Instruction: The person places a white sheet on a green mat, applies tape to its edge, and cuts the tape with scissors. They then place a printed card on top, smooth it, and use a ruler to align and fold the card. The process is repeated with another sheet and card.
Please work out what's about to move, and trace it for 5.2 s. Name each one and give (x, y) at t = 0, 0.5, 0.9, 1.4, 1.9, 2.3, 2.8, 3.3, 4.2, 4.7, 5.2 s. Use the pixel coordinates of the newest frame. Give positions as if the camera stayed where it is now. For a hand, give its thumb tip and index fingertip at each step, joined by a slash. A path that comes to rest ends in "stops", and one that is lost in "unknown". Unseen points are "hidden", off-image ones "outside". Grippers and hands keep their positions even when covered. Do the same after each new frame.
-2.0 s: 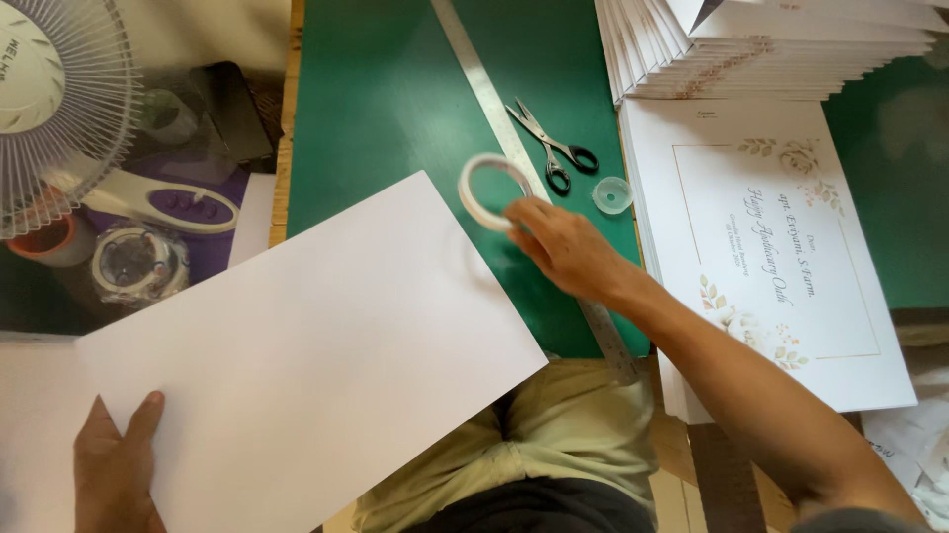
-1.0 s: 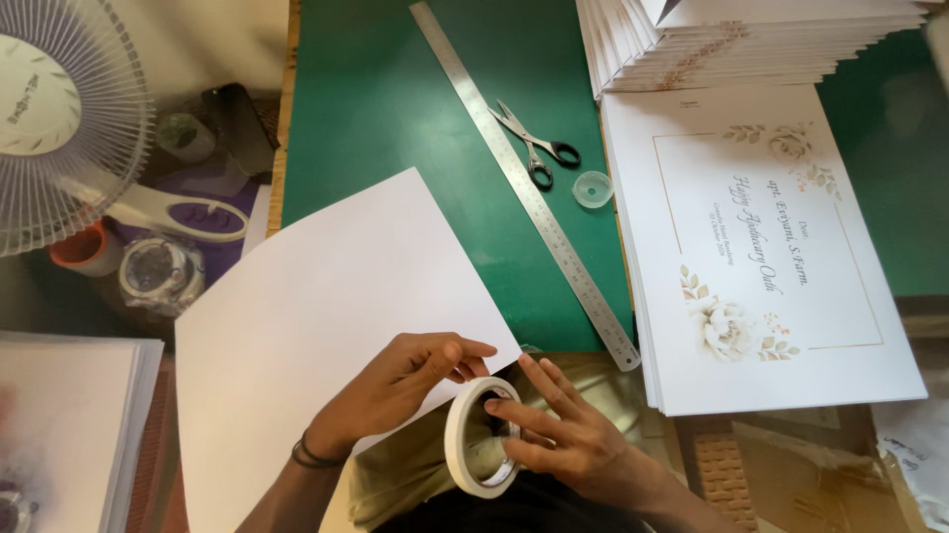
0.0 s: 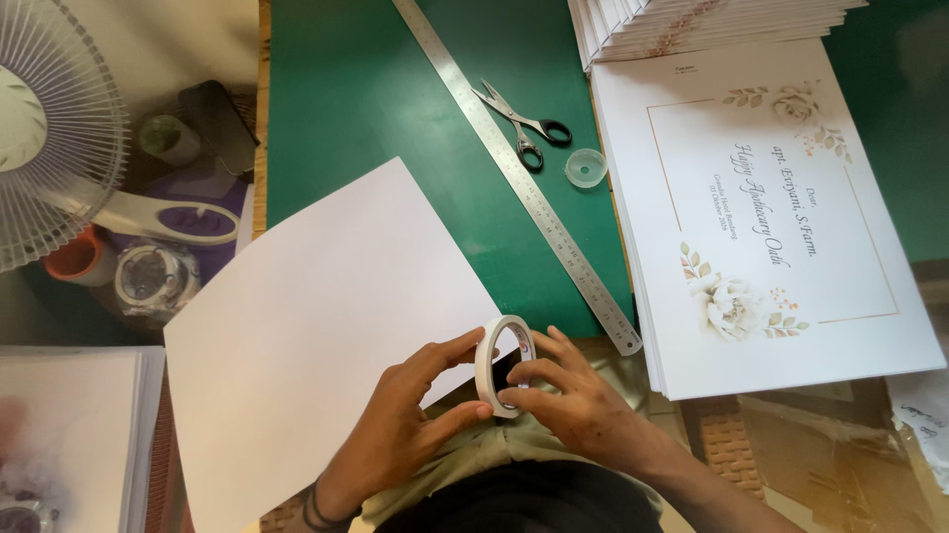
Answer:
white tape roll: (506, 366) (515, 387) (522, 384) (525, 383) (533, 390) (548, 377) (536, 354) (541, 343) (533, 387) stops
left hand: (492, 413)/(485, 329) (508, 434)/(509, 412) (507, 450)/(504, 423) (517, 462)/(519, 422) (516, 452)/(522, 426) (520, 444)/(512, 395) (513, 393)/(504, 359) (490, 364)/(494, 350) (385, 152)/(385, 155) (388, 154)/(386, 159) (388, 159)/(378, 148)
right hand: (529, 411)/(505, 398) (530, 394)/(508, 386) (526, 396)/(509, 357) (525, 391)/(507, 347) (528, 475)/(509, 382) (517, 422)/(523, 400) (515, 408)/(518, 394) (524, 394)/(529, 370) (533, 379)/(527, 359) stops

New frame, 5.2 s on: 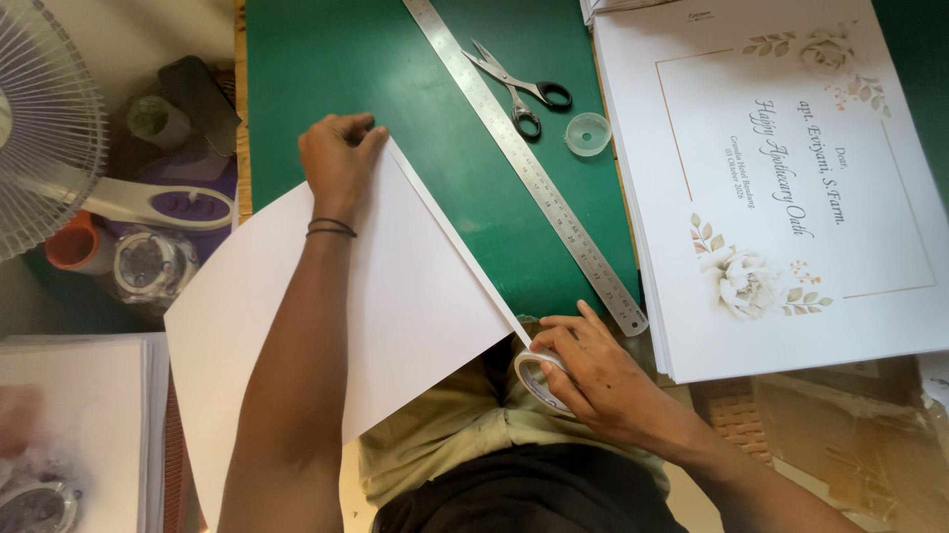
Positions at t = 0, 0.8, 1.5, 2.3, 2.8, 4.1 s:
white tape roll: (546, 381) (541, 378) (545, 383) (537, 354) (536, 333) (524, 328)
black-handled scissors: (519, 87) (519, 87) (519, 87) (531, 80) (542, 84) (585, 202)
white sheet with floral print on one side: (323, 320) (319, 322) (319, 322) (320, 345) (315, 340) (306, 338)
left hand: (382, 132)/(371, 120) (381, 122)/(360, 111) (518, 377)/(532, 331) (514, 329)/(510, 322) (508, 312)/(496, 324) (502, 311)/(501, 308)
right hand: (544, 369)/(537, 354) (538, 365)/(533, 348) (547, 380)/(530, 354) (540, 128)/(562, 84) (571, 113)/(556, 82) (622, 226)/(591, 190)

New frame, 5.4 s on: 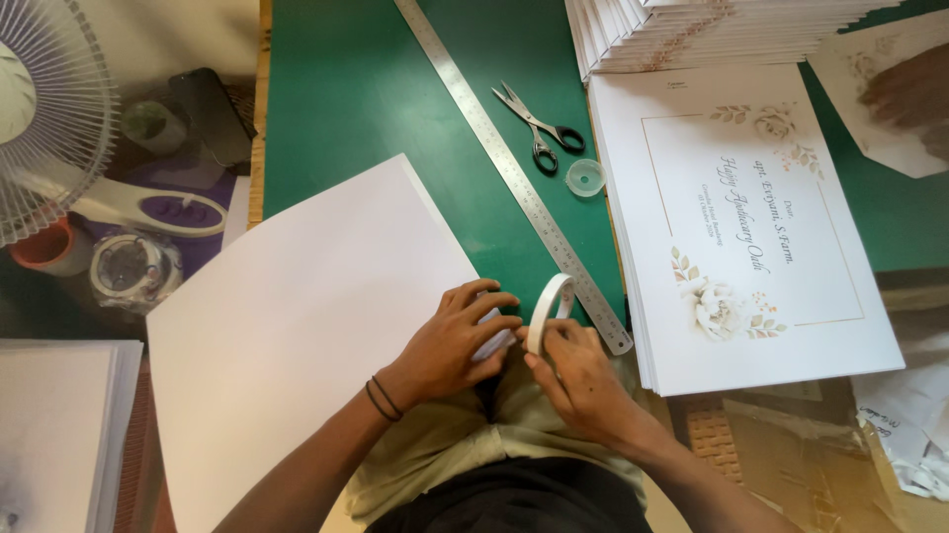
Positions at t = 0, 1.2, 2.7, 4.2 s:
white tape roll: (552, 314) (503, 336) (540, 377) (534, 363)
left hand: (499, 354)/(515, 326) (470, 287)/(471, 287) (402, 147)/(386, 141) (505, 366)/(522, 322)
right hand: (532, 361)/(525, 341) (525, 383)/(512, 366) (533, 359)/(524, 349) (525, 364)/(521, 337)

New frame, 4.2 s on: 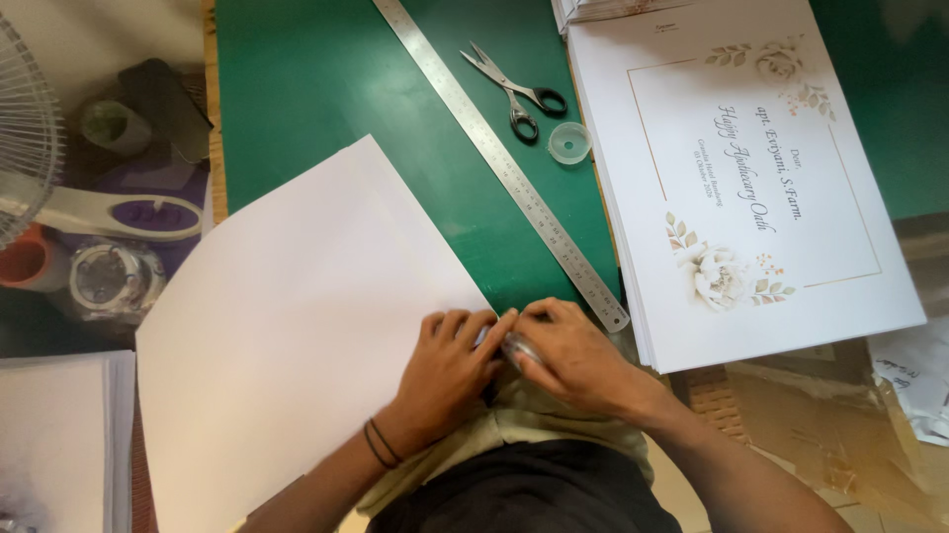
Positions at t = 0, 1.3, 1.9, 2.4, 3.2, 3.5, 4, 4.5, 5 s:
white tape roll: (523, 355) (492, 273) (486, 265) (500, 312) (525, 83) stops
black-handled scissors: (515, 90) (491, 194) (547, 216) (528, 83) stops
white sheet with floral print on one side: (301, 327) (292, 314) (291, 319) (302, 319) (300, 318) (278, 265) (358, 264) (417, 294) (422, 277)
white backing sheet: hidden (384, 190) (383, 197) (402, 200) (447, 276) (420, 260) (314, 329) hidden hidden
left hand: (496, 359)/(509, 312) (451, 263)/(455, 272) (447, 256)/(455, 269) (467, 285)/(476, 281) (424, 364)/(417, 305) (124, 372)/(152, 342) (200, 421)/(227, 413) (138, 471)/(163, 425) (157, 359)/(139, 287)
right hand: (516, 356)/(510, 327) (539, 214)/(502, 174) (592, 193)/(554, 189) (518, 121)/(536, 103) (445, 280)/(408, 243) (485, 255)/(467, 216) (464, 384)/(454, 380) (503, 274)/(493, 268) (637, 276)/(616, 261)

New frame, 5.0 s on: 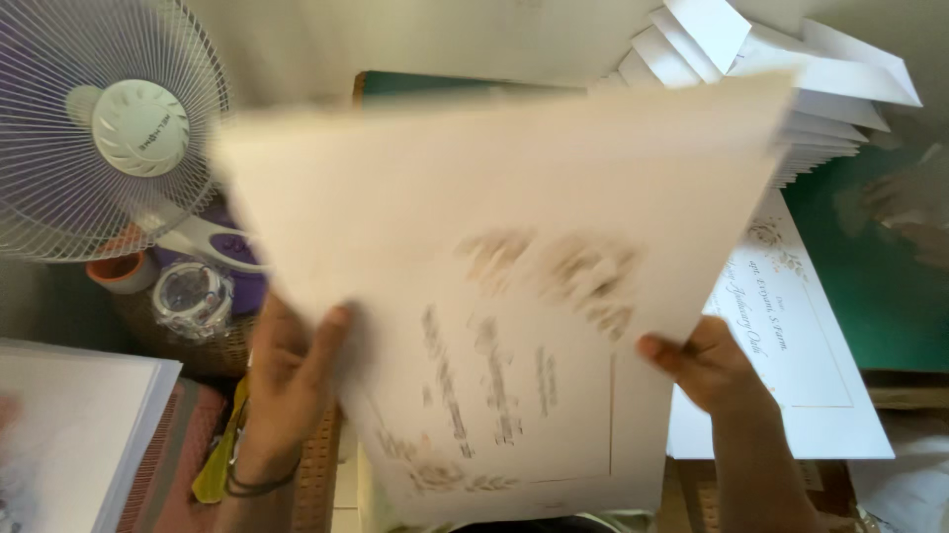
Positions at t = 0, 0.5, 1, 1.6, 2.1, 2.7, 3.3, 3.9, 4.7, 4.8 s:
white sheet with floral print on one side: (501, 311) (558, 364) (557, 372) (476, 371) (478, 363) (482, 359) (471, 373) (476, 366) stops
left hand: (344, 314)/(334, 266) (354, 378)/(287, 344) (251, 354)/(290, 338) (361, 240)/(361, 253) (379, 222)/(387, 220) (416, 233)/(415, 225) (376, 267)/(359, 239) (389, 275)/(367, 245) stops
right hand: (660, 340)/(644, 328) (774, 351)/(779, 301) (859, 352)/(797, 321) (511, 222)/(522, 225) (429, 223)/(425, 222) (426, 238)/(428, 230) (521, 235)/(534, 236) (370, 227)/(374, 224) (361, 233)/(371, 227) (364, 223)/(369, 219)

